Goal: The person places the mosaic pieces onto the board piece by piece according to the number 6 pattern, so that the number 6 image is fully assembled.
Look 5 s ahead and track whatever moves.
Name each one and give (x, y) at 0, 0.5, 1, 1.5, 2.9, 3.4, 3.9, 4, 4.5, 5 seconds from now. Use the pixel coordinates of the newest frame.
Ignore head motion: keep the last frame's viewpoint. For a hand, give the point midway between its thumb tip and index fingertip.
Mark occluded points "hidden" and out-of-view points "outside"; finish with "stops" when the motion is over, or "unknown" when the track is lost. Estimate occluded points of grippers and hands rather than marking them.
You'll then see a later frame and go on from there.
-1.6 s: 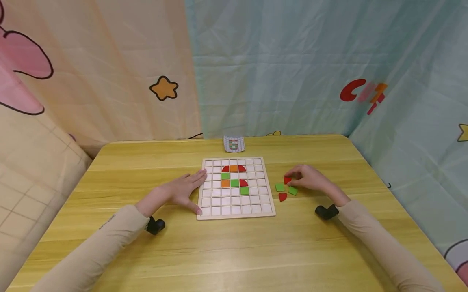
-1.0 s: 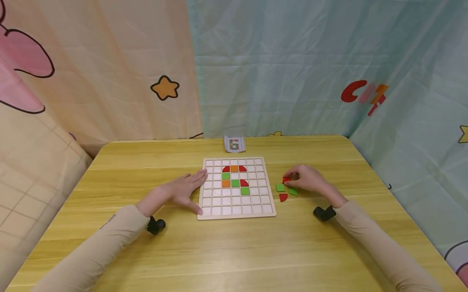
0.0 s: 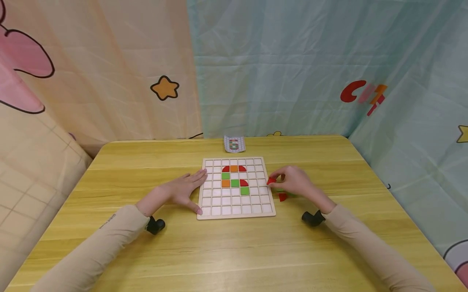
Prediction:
red quarter-circle mosaic piece: (271, 181) (261, 187) (254, 192) (247, 197) stops
right hand: (267, 184) (256, 190) (249, 195) (243, 200) (244, 200) (247, 197) (260, 189) (264, 188) (282, 186) (293, 191)

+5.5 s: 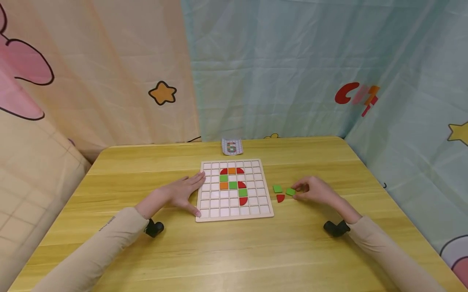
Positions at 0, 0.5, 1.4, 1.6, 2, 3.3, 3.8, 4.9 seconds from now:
green square mosaic piece: (291, 191) (290, 192) (286, 185) (281, 185) (271, 185) (238, 195) (234, 199) (234, 201)
right hand: (292, 194) (291, 194) (287, 188) (281, 187) (270, 188) (238, 198) (234, 202) (237, 200)

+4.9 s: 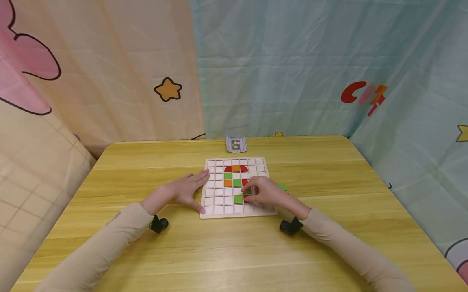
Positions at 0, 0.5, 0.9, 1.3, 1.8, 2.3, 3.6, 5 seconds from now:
red quarter-circle mosaic piece: (284, 197) (284, 197) (284, 197) (284, 197) (284, 197) (285, 198) (270, 191) (235, 196)
right hand: (241, 197) (257, 188) (273, 187) (281, 194) (283, 198) (285, 200) (270, 195) (234, 200)

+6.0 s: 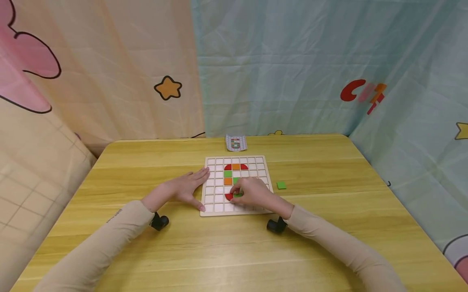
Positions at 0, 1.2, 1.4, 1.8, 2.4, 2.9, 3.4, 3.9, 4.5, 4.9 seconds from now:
green square mosaic piece: (282, 185) (282, 185) (282, 185) (281, 185) (281, 185) (281, 185) (281, 185) (278, 183) (265, 177) (252, 178)
right hand: (228, 199) (229, 199) (233, 197) (246, 189) (271, 182) (279, 186) (280, 187) (277, 184) (262, 180) (250, 181)

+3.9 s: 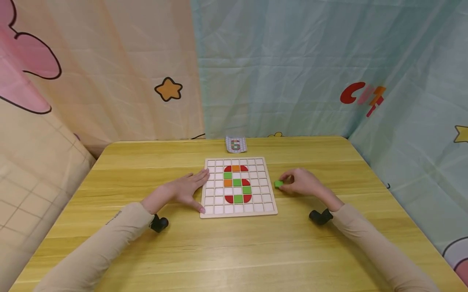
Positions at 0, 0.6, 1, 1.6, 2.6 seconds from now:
green square mosaic piece: (279, 184) (265, 179) (252, 179) (239, 184) hidden
right hand: (277, 186) (262, 182) (250, 183) (237, 187) unknown

